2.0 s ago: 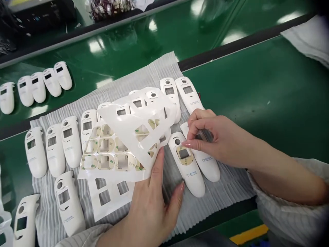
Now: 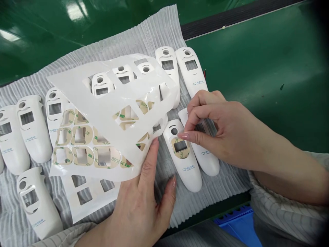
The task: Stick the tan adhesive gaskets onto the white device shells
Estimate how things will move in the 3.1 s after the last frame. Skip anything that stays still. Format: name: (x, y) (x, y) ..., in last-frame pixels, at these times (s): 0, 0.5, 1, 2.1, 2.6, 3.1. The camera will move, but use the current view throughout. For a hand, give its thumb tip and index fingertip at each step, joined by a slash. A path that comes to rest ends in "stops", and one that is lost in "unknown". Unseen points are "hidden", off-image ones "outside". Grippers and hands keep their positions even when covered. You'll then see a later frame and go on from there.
white backing sheet of tan gaskets: (113, 123) (114, 131) (117, 134) (141, 133) (141, 131) (136, 130)

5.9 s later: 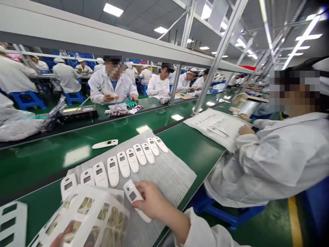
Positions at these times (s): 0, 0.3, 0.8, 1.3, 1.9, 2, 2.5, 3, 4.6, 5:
white backing sheet of tan gaskets: hidden hidden (118, 200) (123, 225) (118, 234) (117, 234) (112, 228) (112, 225) (20, 209) (107, 180)
right hand: (130, 209)/(132, 191) (146, 189)/(142, 184) (136, 238)/(131, 205) (143, 220)/(142, 202) (144, 233)/(137, 212) (143, 228)/(137, 206) (139, 225)/(132, 226) (145, 225)/(130, 229) (136, 182)/(136, 180) (132, 187)/(135, 184)

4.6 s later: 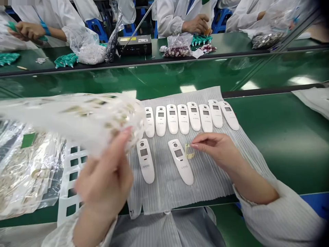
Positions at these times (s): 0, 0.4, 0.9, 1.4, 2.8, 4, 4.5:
white backing sheet of tan gaskets: (87, 120) (157, 127) (153, 124) stops
tan adhesive gasket: (189, 151) (182, 150) (181, 152) (178, 152) (178, 152) stops
left hand: (121, 152)/(117, 135) (172, 157)/(166, 142) (180, 164)/(160, 139) stops
right hand: (191, 146)/(192, 144) (183, 147)/(185, 145) (179, 145)/(184, 148) (177, 147)/(183, 149) (177, 147)/(183, 150) stops

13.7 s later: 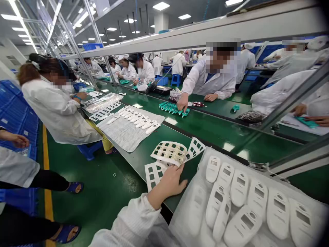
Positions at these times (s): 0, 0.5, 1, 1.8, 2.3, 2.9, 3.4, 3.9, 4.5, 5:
white backing sheet of tan gaskets: (175, 152) (174, 144) (173, 144) (218, 136) (251, 163) outside outside outside outside outside
left hand: (189, 181)/(188, 168) (186, 165)/(184, 158) (187, 167)/(186, 159) (225, 158)/(212, 138) unknown

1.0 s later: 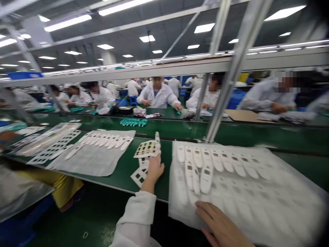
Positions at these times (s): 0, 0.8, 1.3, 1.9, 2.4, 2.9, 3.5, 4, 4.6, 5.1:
white backing sheet of tan gaskets: (149, 148) (174, 128) (192, 134) (227, 147) (229, 161) (235, 165) (226, 160) (220, 163) (221, 165) (217, 162)
left hand: (165, 161)/(162, 155) (182, 139)/(172, 131) unknown
right hand: (206, 227)/(193, 215) (255, 164)/(252, 163) (248, 176)/(246, 170) (281, 166)/(268, 155) (256, 169)/(263, 157) (237, 168)/(241, 157) (241, 173)/(244, 166) (245, 181)/(246, 177) (244, 184)/(242, 178) unknown

